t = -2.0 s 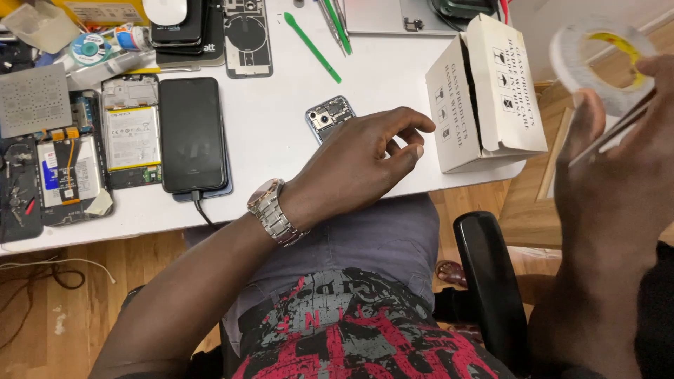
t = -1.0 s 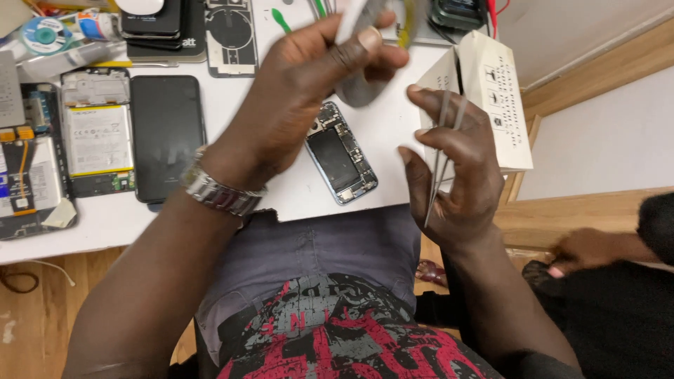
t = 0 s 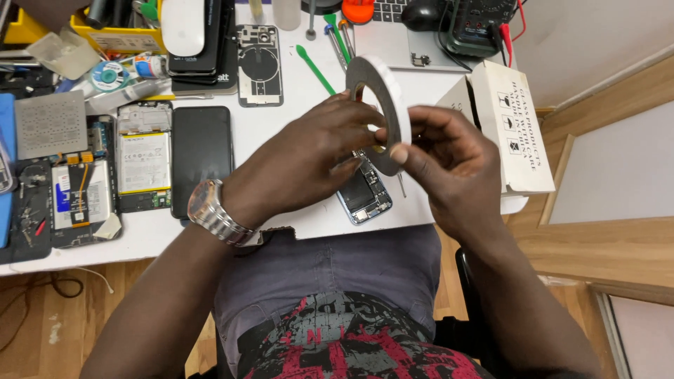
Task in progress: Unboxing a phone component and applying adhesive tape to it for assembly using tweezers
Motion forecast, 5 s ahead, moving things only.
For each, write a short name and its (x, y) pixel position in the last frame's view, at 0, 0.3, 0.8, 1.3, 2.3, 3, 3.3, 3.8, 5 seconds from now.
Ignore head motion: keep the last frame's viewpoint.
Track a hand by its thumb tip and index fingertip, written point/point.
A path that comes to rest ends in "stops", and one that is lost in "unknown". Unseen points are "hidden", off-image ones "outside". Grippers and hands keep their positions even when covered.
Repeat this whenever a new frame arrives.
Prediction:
roll of adhesive tape with yellow core: (377, 114) (366, 115) (384, 107) (397, 158) (410, 147) (380, 228) (370, 223) (369, 223) (340, 204)
left hand: (360, 167)/(390, 144) (361, 116)/(349, 82) (391, 147)/(376, 75) (384, 150)/(378, 112) (370, 115)/(369, 102) (341, 122)/(338, 115) (223, 51)/(216, 50) (348, 204)/(362, 180) (368, 189)/(361, 189)
right hand: (392, 152)/(401, 118) (370, 183)/(385, 144) (380, 175)/(392, 142) (426, 172)/(420, 142) (377, 204)/(406, 155) (398, 194)/(396, 192) (393, 201)/(390, 205) (394, 192)/(390, 196) (378, 190)/(368, 182)

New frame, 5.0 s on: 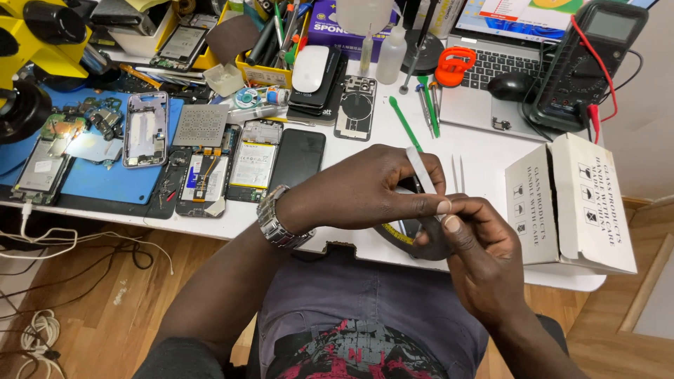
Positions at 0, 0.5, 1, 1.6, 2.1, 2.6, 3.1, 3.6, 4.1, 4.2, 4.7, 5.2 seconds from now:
roll of adhesive tape with yellow core: (415, 223) (398, 221) (383, 215) (362, 207) (368, 209) (407, 197) (368, 182) (369, 174) (373, 212) (372, 215) (380, 228) (380, 234)
left hand: (448, 208)/(439, 211) (411, 193)/(398, 168) (401, 188)/(403, 184) (383, 177)/(373, 175) (388, 198)/(385, 175) (387, 184)/(385, 152) (363, 155)/(367, 133) (346, 112)/(361, 83) (325, 115)/(332, 116) (343, 122)/(342, 120) (375, 141)/(346, 127) (374, 126)/(360, 102)
right hand: (449, 221)/(440, 213) (422, 229)/(430, 221) (408, 226)/(419, 216) unknown

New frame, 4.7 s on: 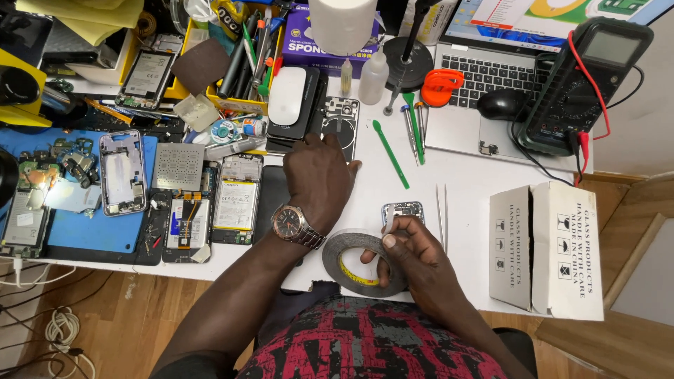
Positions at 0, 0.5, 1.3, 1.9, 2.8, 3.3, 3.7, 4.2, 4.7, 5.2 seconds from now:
roll of adhesive tape with yellow core: (363, 263) (365, 266) (350, 253) (342, 254) stops
metal tweezers: (442, 223) (442, 223) (442, 223) (442, 223) (442, 223) (442, 223) (445, 211) (448, 197) (465, 199) (458, 222)
phone back cover with circular charging coil: (339, 130) (346, 136) (343, 151) (347, 153) (382, 195) (379, 224) (375, 238) (372, 217) (386, 231) (389, 240)
left hand: (359, 164)/(328, 151) (357, 150)/(342, 125) (345, 155)/(338, 115) (348, 149)/(355, 111) (387, 162)/(390, 164) (378, 191)/(386, 172) (378, 193)/(382, 174) (388, 203)/(397, 192) (403, 217)/(410, 205) (408, 227)/(421, 207)
right hand: (387, 240)/(385, 239) (388, 234)/(385, 239) (373, 219)/(370, 192) (385, 223)/(371, 202) (483, 314)/(480, 302) (271, 187)/(260, 167) (198, 155)/(188, 141) (452, 200)/(463, 182) (471, 188)/(476, 180) (443, 222)/(438, 193)

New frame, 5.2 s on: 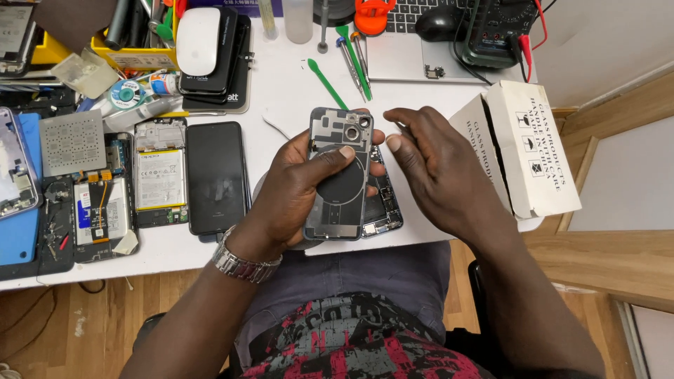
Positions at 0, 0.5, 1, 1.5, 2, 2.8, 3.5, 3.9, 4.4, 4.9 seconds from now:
metal tweezers: (409, 135) (407, 140) (407, 142) (400, 140) (402, 136) (405, 146) (416, 141) (426, 145) (438, 150) (440, 149)
left hand: (354, 149)/(366, 129) (353, 153)/(367, 121) (355, 156)/(368, 123) (354, 156)/(369, 124) (353, 155)/(368, 120) (357, 165)/(372, 133) (345, 153)/(357, 124) stops
right hand: (392, 139)/(384, 115) (394, 137)/(390, 119) (397, 135)/(393, 122) (399, 138)/(392, 126) (397, 131)/(394, 116) (403, 145)/(397, 137) (409, 139)/(403, 131) (447, 110)/(442, 92) (389, 140)/(392, 141) (387, 134)/(384, 141)

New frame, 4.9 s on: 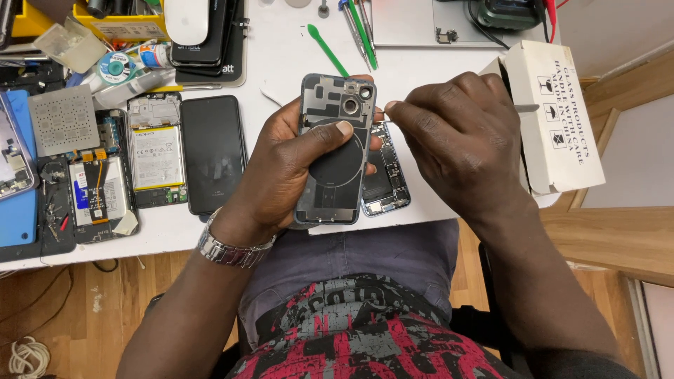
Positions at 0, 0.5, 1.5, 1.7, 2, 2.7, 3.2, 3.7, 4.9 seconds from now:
metal tweezers: (455, 112) (456, 112) (453, 115) (452, 118) (450, 117) (450, 121) (449, 121) (437, 147) (445, 144)
phone back cover with circular charging coil: (335, 151) (336, 150) (336, 152) (337, 152) (336, 152) (334, 152) (334, 151) (349, 156) (355, 162)
left hand: (350, 124)/(363, 98) (350, 124)/(361, 96) (350, 125)/(363, 89) (350, 125)/(363, 90) (351, 125)/(361, 89) (348, 125)/(359, 88) (348, 124)/(359, 89) (366, 132)/(382, 90) (373, 140)/(388, 93)
right hand: (394, 100)/(391, 107) (396, 101)/(391, 108) (393, 102)/(393, 112) (394, 102)/(392, 113) (391, 103)/(390, 112) (385, 110)/(388, 118) (384, 109)/(389, 117) (395, 113)/(390, 126) (403, 126)/(398, 136)

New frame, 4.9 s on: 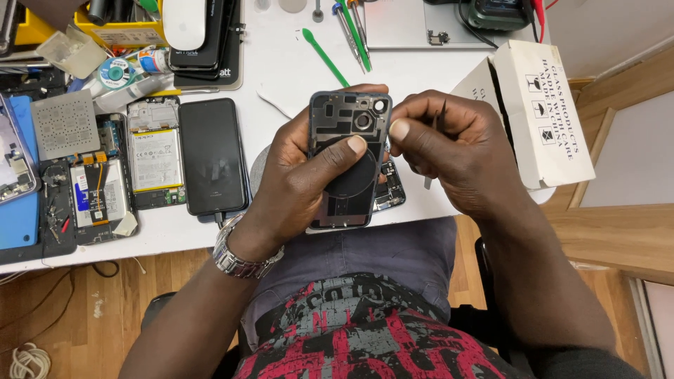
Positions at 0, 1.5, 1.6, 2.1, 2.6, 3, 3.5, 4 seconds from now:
metal tweezers: (435, 142) (431, 142) (429, 139) (433, 124) (447, 111) stops
phone back cover with circular charging coil: (348, 160) (364, 142) (363, 141) (328, 152) stops
left hand: (363, 138)/(378, 93) (371, 151)/(393, 108) (368, 151)/(391, 106) (340, 125)/(349, 88) (340, 124)/(352, 96) (338, 122)/(349, 86) stops
right hand: (394, 125)/(390, 135) (394, 137)/(390, 148) (393, 136)/(394, 148) (401, 124)/(399, 113) (407, 93)/(386, 96) (402, 97)/(382, 103) stops

